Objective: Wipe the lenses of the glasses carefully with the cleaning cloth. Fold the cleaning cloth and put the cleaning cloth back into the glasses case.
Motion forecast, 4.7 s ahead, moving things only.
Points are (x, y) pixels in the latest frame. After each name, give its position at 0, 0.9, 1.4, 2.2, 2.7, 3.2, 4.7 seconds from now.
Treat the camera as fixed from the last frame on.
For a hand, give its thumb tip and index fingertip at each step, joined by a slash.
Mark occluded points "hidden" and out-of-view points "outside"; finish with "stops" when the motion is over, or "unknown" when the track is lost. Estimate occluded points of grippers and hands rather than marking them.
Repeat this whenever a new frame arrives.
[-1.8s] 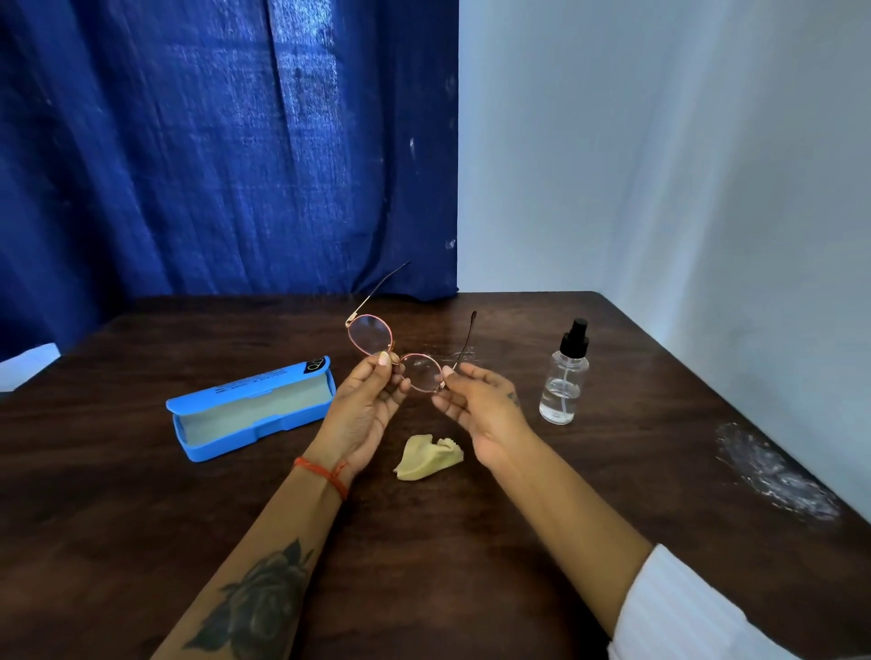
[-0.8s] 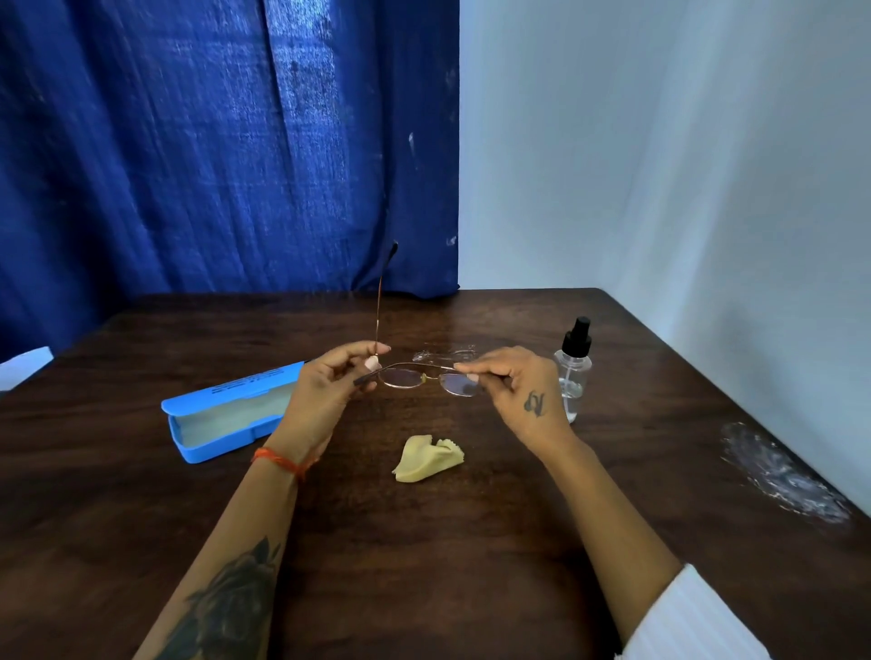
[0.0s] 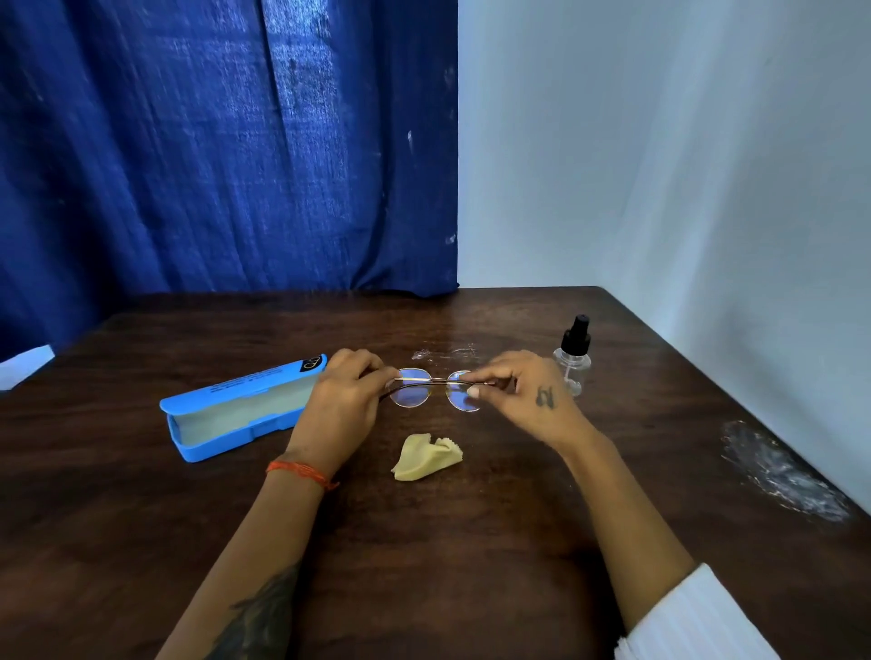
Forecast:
thin metal-framed glasses: (438, 386) (446, 405) stops
yellow cleaning cloth: (425, 457) (425, 457) (420, 465) (437, 447) (448, 429) (432, 479) (296, 438)
left hand: (380, 379)/(392, 375) (387, 429)/(408, 416) (422, 457)/(413, 444) (420, 416)/(426, 418) (406, 453)/(407, 458) (354, 498)/(380, 486) (217, 456)/(205, 441)
right hand: (469, 390)/(459, 375) (502, 455)/(488, 439) (415, 457)/(421, 442) (427, 421)/(438, 418) (472, 375)/(477, 374) (502, 498)/(500, 485) (362, 428)/(355, 412)

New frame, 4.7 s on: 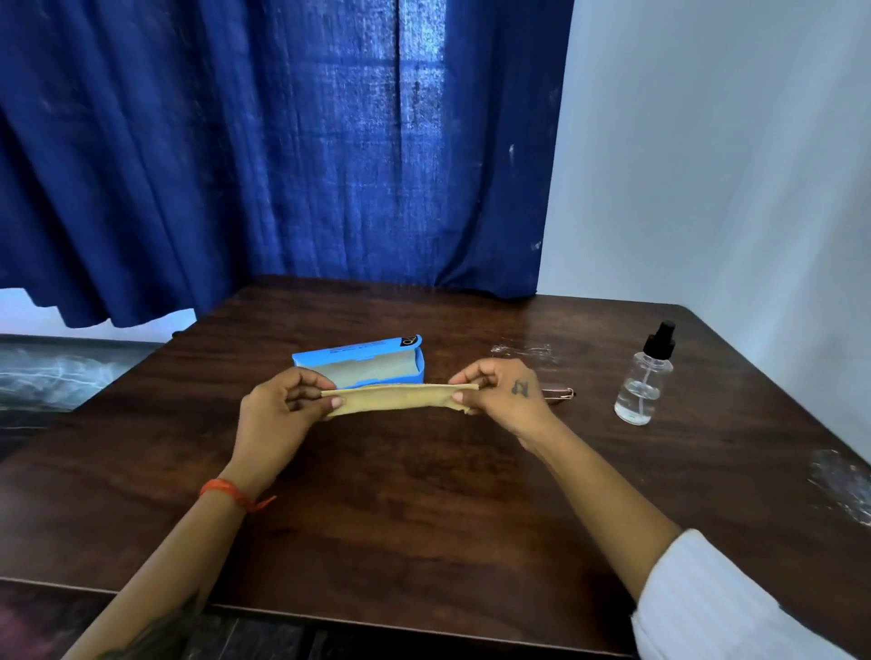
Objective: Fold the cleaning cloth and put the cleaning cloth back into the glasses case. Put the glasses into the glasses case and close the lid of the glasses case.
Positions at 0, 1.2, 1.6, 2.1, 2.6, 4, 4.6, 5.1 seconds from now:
thin metal-framed glasses: (553, 395) (553, 395) (553, 395) (553, 395) (553, 395) (484, 363) (383, 368) (393, 373)
yellow cleaning cloth: (400, 399) (354, 365) (360, 362) (371, 360) (369, 362) (362, 368) stops
blue plastic glasses case: (361, 365) (361, 365) (370, 367) (376, 367) (381, 369) stops
left hand: (341, 402)/(335, 388) (312, 369)/(303, 369) (314, 367)/(302, 351) (340, 361)/(331, 342) (341, 361)/(335, 348) (345, 361)/(351, 349) stops
right hand: (454, 399)/(450, 385) (372, 397)/(372, 371) (364, 396)/(374, 365) (341, 397)/(359, 378) (379, 384)/(393, 364) (501, 382)/(501, 377) (411, 386)/(401, 372) (414, 400)/(399, 381)

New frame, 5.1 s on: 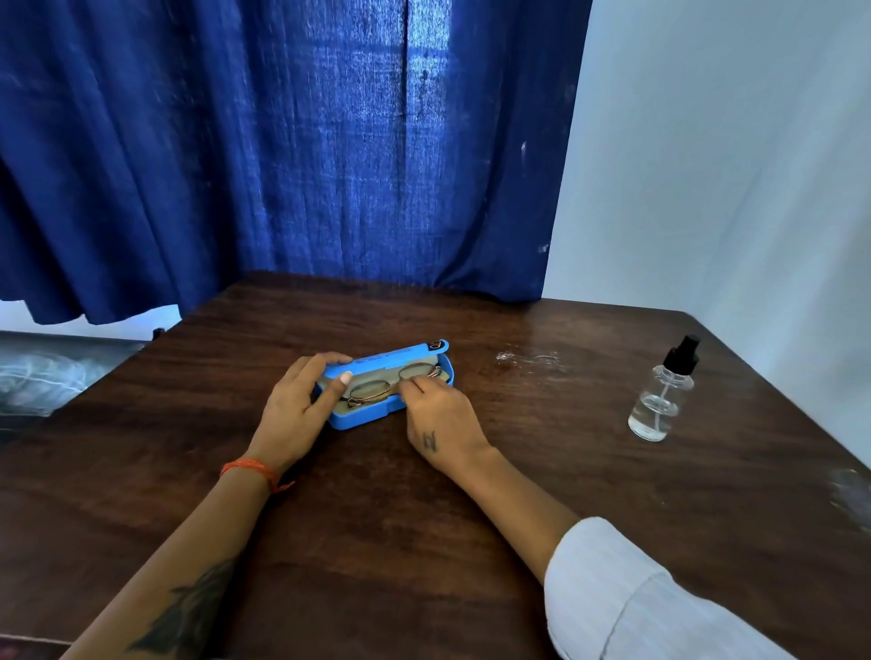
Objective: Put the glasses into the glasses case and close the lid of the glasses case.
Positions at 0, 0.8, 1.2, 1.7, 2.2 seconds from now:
thin metal-framed glasses: (395, 384) (380, 401) hidden hidden hidden
blue plastic glasses case: (388, 385) (380, 392) (385, 395) (390, 394) (439, 398)
left hand: (345, 374)/(352, 357) (349, 377)/(359, 375) (363, 399)/(370, 374) (366, 404)/(373, 377) (414, 400)/(400, 357)
right hand: (417, 411)/(401, 391) (413, 359)/(412, 337) (418, 376)/(419, 350) (415, 384)/(418, 354) (475, 386)/(496, 349)

